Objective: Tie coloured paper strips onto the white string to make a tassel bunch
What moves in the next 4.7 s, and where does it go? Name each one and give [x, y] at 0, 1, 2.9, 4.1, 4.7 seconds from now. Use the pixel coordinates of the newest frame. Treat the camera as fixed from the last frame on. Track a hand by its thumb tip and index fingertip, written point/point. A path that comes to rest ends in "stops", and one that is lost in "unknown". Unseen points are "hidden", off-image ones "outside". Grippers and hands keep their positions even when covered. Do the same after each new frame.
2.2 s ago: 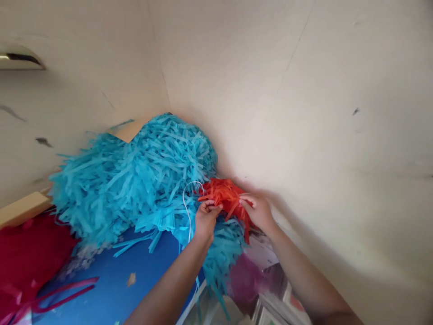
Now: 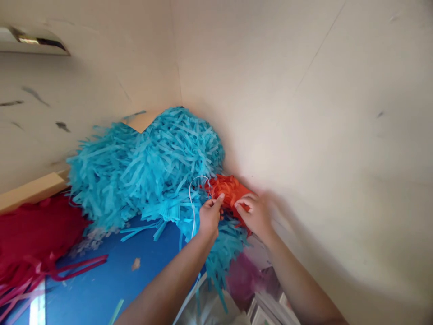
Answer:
orange fringed paper sheet: [232, 194] [236, 198] outside [100, 311] [106, 304]
right hand: [237, 202]/[235, 205] [253, 193]/[252, 185] outside [128, 286]/[135, 290] [128, 278]/[137, 282]

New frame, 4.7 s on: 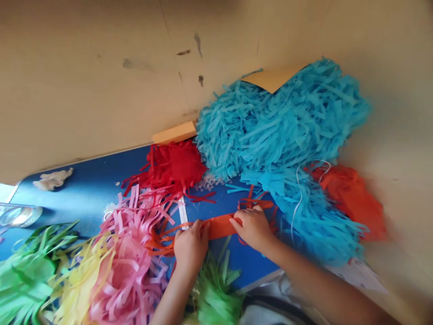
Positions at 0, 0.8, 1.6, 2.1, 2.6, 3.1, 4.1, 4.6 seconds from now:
orange fringed paper sheet: [219, 227] [224, 225] [218, 224] [217, 220] [216, 220] [212, 220] [214, 218] [219, 217]
left hand: [205, 223]/[203, 228] [212, 240]/[216, 232] [208, 234]/[214, 232] [206, 222]/[202, 230] [207, 229]/[212, 227] [204, 225]/[208, 226] [202, 217]/[198, 225] [210, 226]/[217, 222]
right hand: [232, 217]/[238, 223] [246, 223]/[240, 220] [230, 225]/[229, 225] [229, 211]/[235, 216] [226, 220]/[229, 221] [221, 218]/[221, 217] [230, 208]/[233, 209] [228, 209]/[229, 212]

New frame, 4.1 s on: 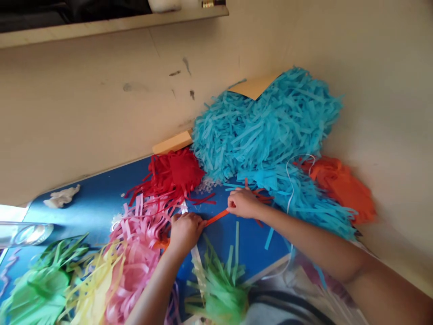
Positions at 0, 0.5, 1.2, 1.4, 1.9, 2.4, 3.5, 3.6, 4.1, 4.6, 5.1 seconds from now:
orange fringed paper sheet: [215, 218] [220, 216] [216, 216] [215, 219] [218, 224] [218, 224] [220, 222] [221, 222] [221, 224] [220, 232] [219, 288]
left hand: [204, 218]/[201, 226] [212, 225]/[218, 221] [214, 218]/[215, 215] [214, 218]/[215, 220] [215, 224]/[212, 233] [211, 228]/[211, 233] [215, 229]/[214, 228] [216, 223]/[214, 225] [214, 224]/[214, 226] [216, 237]/[218, 236] [218, 278]/[216, 271]
right hand: [229, 207]/[232, 208] [228, 208]/[229, 211] [222, 214]/[224, 215] [220, 217]/[217, 217] [225, 221]/[224, 224] [229, 220]/[226, 223] [231, 222]/[231, 221] [231, 222]/[231, 221] [234, 225]/[228, 221] [223, 239]/[221, 236] [219, 288]/[217, 266]

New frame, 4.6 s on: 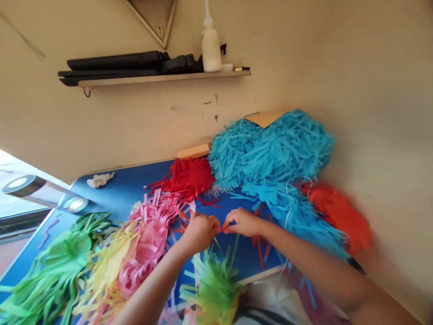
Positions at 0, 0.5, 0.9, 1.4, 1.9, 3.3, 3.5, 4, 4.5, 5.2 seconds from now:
orange fringed paper sheet: [222, 228] [218, 256] [219, 255] [215, 248] [222, 253] [213, 254] [213, 256] [206, 277] [215, 249] [215, 249]
left hand: [219, 230]/[220, 231] [219, 245]/[217, 246] [217, 247]/[219, 240] [215, 244]/[220, 245] [218, 244]/[222, 247] [213, 233]/[218, 235] [215, 236]/[220, 236] [220, 240]/[224, 242] [221, 241]/[224, 244] [222, 241]/[223, 246]
right hand: [224, 235]/[222, 232] [219, 255]/[218, 243] [221, 245]/[224, 240] [223, 242]/[225, 240] [227, 221]/[227, 224] [221, 231]/[222, 230] [224, 230]/[225, 228] [227, 236]/[226, 235] [230, 239]/[230, 240] [232, 241]/[228, 240]

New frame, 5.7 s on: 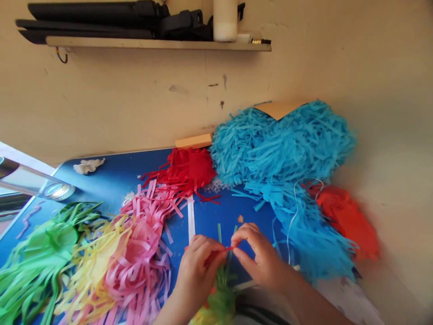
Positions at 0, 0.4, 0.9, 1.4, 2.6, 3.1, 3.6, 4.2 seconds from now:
orange fringed paper sheet: [218, 255] [216, 257] [217, 260] [223, 259] [227, 257] [225, 263] [223, 269] [213, 272]
white string: [296, 213] [296, 213] [296, 213] [296, 213] [296, 213] [296, 205] [303, 216] [227, 244]
left hand: [224, 250]/[224, 253] [224, 253]/[224, 257] [230, 255]/[229, 250] [225, 250]/[230, 254] [236, 250]/[234, 249] unknown
right hand: [237, 247]/[233, 247] [237, 248]/[233, 248] [234, 247]/[234, 252] [233, 244]/[232, 249] [245, 243]/[240, 241] [308, 187]/[304, 188] [332, 204]/[324, 198] [232, 248]/[232, 250]

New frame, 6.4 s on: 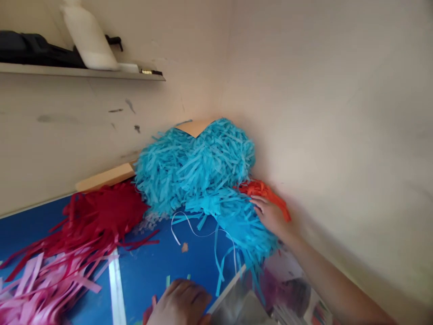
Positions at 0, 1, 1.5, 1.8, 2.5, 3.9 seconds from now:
white string: [196, 233] [196, 233] [235, 244] [244, 242] [237, 243] hidden
blue fringed paper sheet: hidden [248, 232] [246, 227] [255, 219] [249, 165] [110, 286]
left hand: [204, 309]/[212, 301] [215, 278]/[219, 275] [233, 248]/[232, 227] [236, 252]/[234, 232] [212, 239]/[215, 231] [85, 311]/[112, 262]
right hand: [255, 207]/[247, 202] [234, 225]/[236, 229] [237, 218]/[238, 223] [262, 194]/[262, 196] [235, 124]/[236, 121] outside

